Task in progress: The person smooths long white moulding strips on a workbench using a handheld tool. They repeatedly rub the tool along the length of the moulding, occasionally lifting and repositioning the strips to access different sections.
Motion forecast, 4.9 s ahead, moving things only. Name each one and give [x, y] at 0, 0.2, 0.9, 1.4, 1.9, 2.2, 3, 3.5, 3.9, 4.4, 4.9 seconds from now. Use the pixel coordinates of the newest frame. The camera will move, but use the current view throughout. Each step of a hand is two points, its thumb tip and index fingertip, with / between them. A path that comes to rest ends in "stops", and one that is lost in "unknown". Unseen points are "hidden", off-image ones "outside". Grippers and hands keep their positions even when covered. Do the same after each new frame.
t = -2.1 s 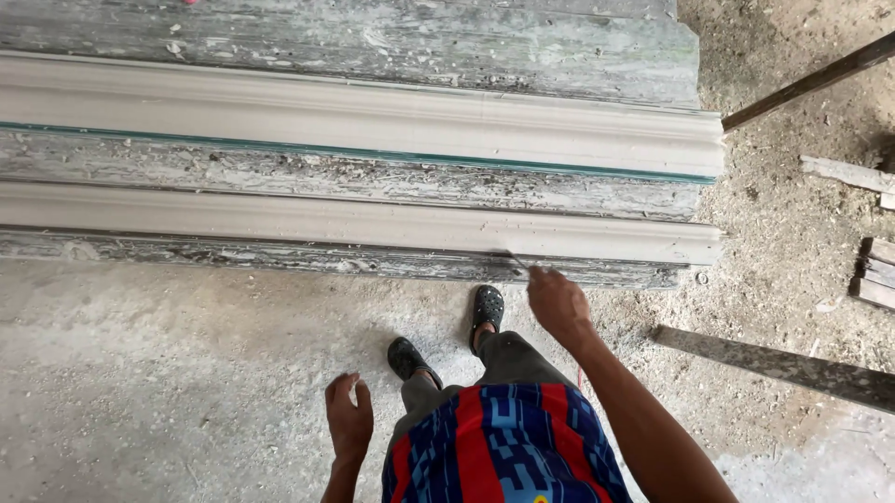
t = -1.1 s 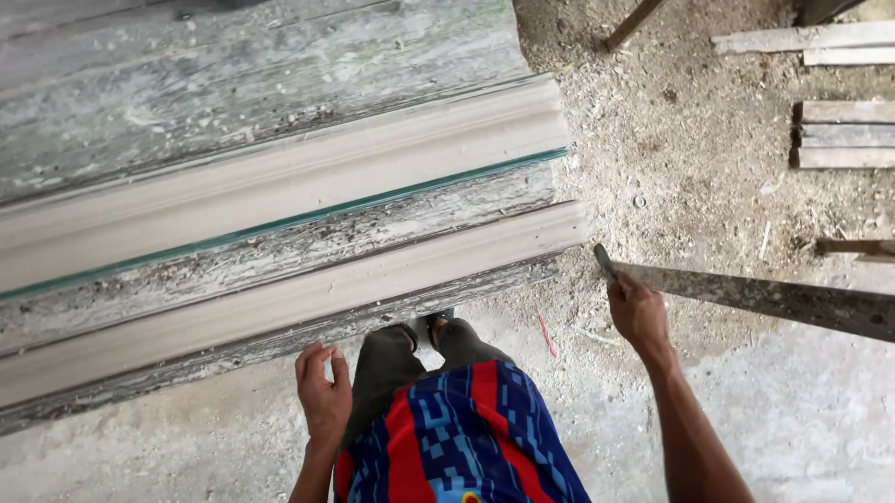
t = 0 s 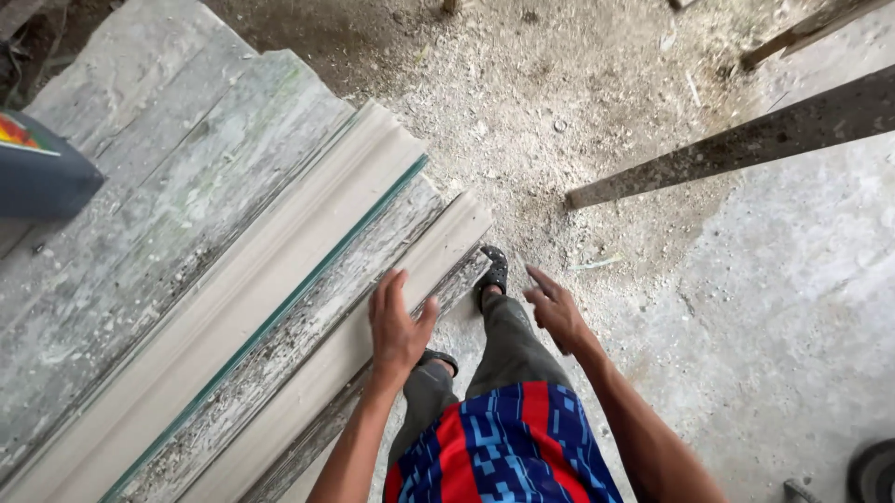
metal utility knife: [540, 285] [512, 240] [507, 218] [500, 214] [494, 209] [495, 202] [494, 203] [520, 208] [495, 191] [476, 177] [449, 157]
left hand: [430, 301]/[403, 275] [484, 256]/[438, 207] [502, 246]/[448, 190] [505, 252]/[446, 195] [506, 250]/[445, 195] [477, 189]/[459, 191] [475, 192]/[453, 187] [472, 169]/[462, 162] [460, 189]/[446, 179] [450, 194]/[431, 178] [412, 184]/[345, 127]
right hand: [530, 293]/[530, 266] [521, 249]/[513, 239] [513, 219]/[505, 218] [510, 210]/[503, 213] [499, 208]/[497, 221] [502, 206]/[493, 208] [498, 195]/[491, 210] [518, 201]/[512, 207] [502, 192]/[489, 198] [475, 171]/[469, 176] [445, 156]/[439, 157]

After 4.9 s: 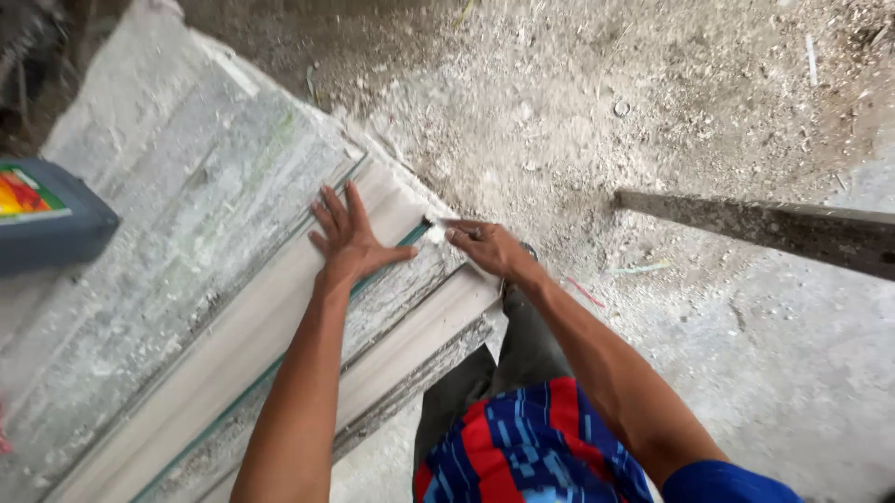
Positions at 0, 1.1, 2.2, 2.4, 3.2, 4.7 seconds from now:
metal utility knife: [456, 229] [427, 214] [469, 213] [412, 186] [445, 165] [299, 159]
left hand: [414, 254]/[345, 183] [412, 261]/[342, 194] [415, 256]/[345, 193] [413, 259]/[343, 194] [414, 259]/[344, 195] [413, 316]/[351, 323]
right hand: [448, 235]/[446, 223] [418, 204]/[426, 206] [457, 210]/[452, 207] [407, 187]/[408, 186] [436, 146]/[439, 171] [304, 172]/[299, 147]

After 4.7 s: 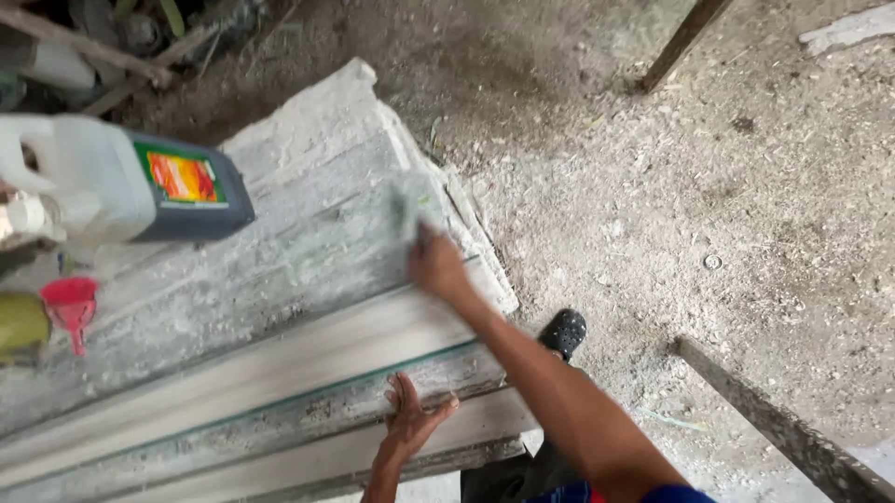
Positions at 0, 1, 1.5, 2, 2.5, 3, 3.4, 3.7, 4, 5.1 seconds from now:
metal utility knife: [420, 235] [591, 294] [565, 385] [409, 467] [374, 444] [451, 435] [465, 413] [391, 417] [293, 435] [165, 481]
left hand: [455, 404]/[396, 379] [449, 413]/[408, 377] [396, 414]/[390, 394] [260, 485]/[240, 487] [241, 487]/[225, 492] [244, 487]/[232, 492] [226, 495]/outside [239, 489]/outside [238, 494]/outside [236, 498]/[246, 490]
right hand: [420, 248]/[423, 224] [582, 298]/[593, 288] [565, 393]/[567, 377] [410, 475]/[408, 456] [364, 450]/[362, 430] [430, 430]/[429, 412] [440, 417]/[449, 400] [372, 430]/[395, 413] [285, 446]/[302, 434] [156, 489]/[175, 484]

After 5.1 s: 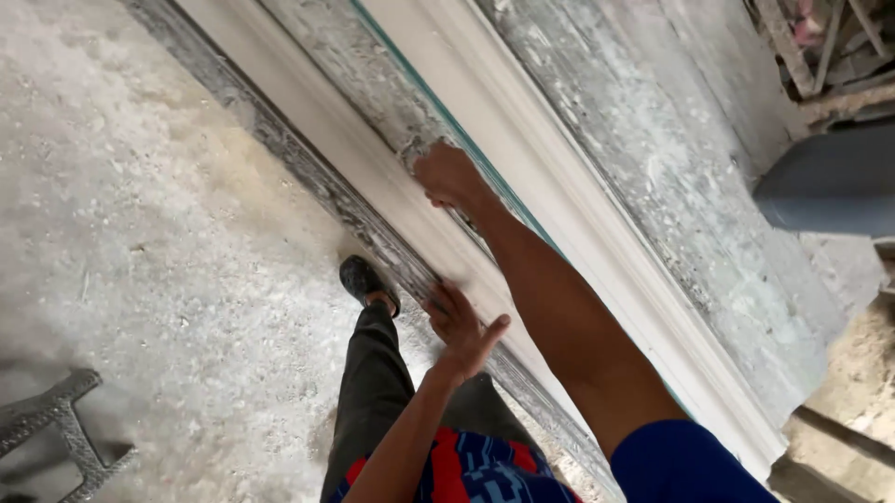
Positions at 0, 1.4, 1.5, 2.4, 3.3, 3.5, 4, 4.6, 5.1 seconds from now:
metal utility knife: [436, 182] [458, 190] [477, 222] [327, 43] outside outside outside outside outside
left hand: [507, 316]/[445, 280] [292, 81]/[243, 94] [289, 82]/[242, 94] [158, 14]/[190, 37] outside outside outside outside outside
right hand: [417, 170]/[434, 195] [425, 173]/[444, 193] [446, 202]/[458, 216] [290, 25]/[324, 43] outside outside outside outside outside

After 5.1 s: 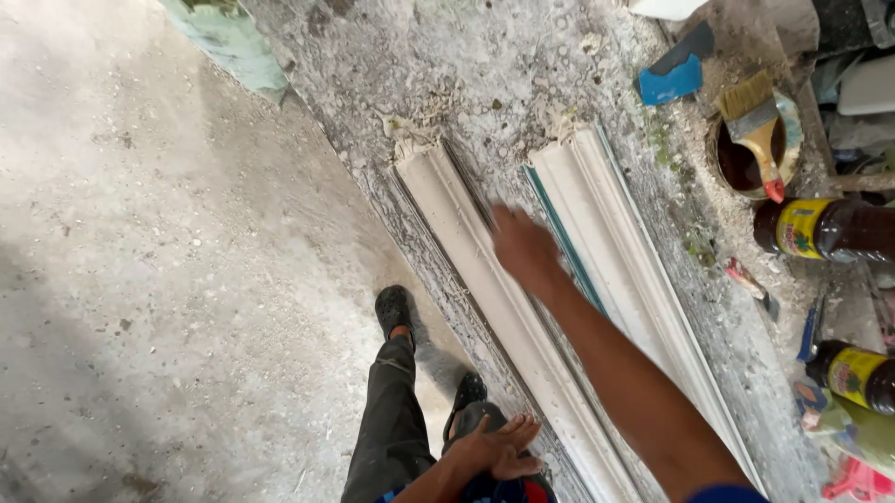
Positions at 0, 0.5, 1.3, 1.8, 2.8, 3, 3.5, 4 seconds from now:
metal utility knife: [512, 231] [565, 299] outside outside outside outside outside outside
left hand: [539, 465]/[536, 426] [540, 470]/[531, 421] outside outside outside outside outside outside
right hand: [501, 228]/[498, 211] [536, 277]/[546, 288] outside outside outside outside outside outside

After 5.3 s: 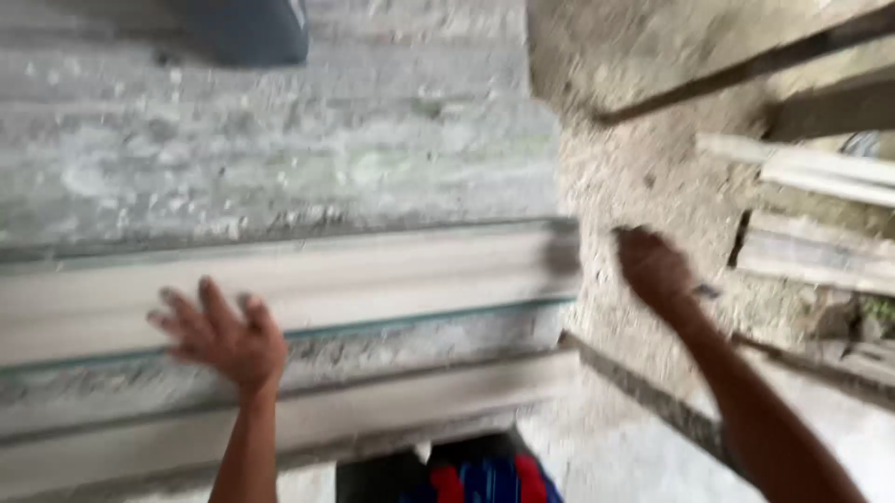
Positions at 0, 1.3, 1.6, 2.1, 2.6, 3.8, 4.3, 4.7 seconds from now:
metal utility knife: [660, 261] [559, 236] [411, 251] [538, 236] [289, 250] [413, 240] [654, 264] [529, 249]
left hand: [252, 294]/[217, 280] [167, 299]/[109, 330] [172, 298]/[106, 327] [179, 291]/[114, 313] [189, 288]/[116, 312] stops
right hand: [635, 256]/[638, 251] [547, 249]/[535, 233] [414, 263]/[404, 243] [535, 251]/[523, 229] [281, 269]/[280, 253] [401, 256]/[396, 236] [640, 229]/[638, 233] [562, 218]/[543, 224]

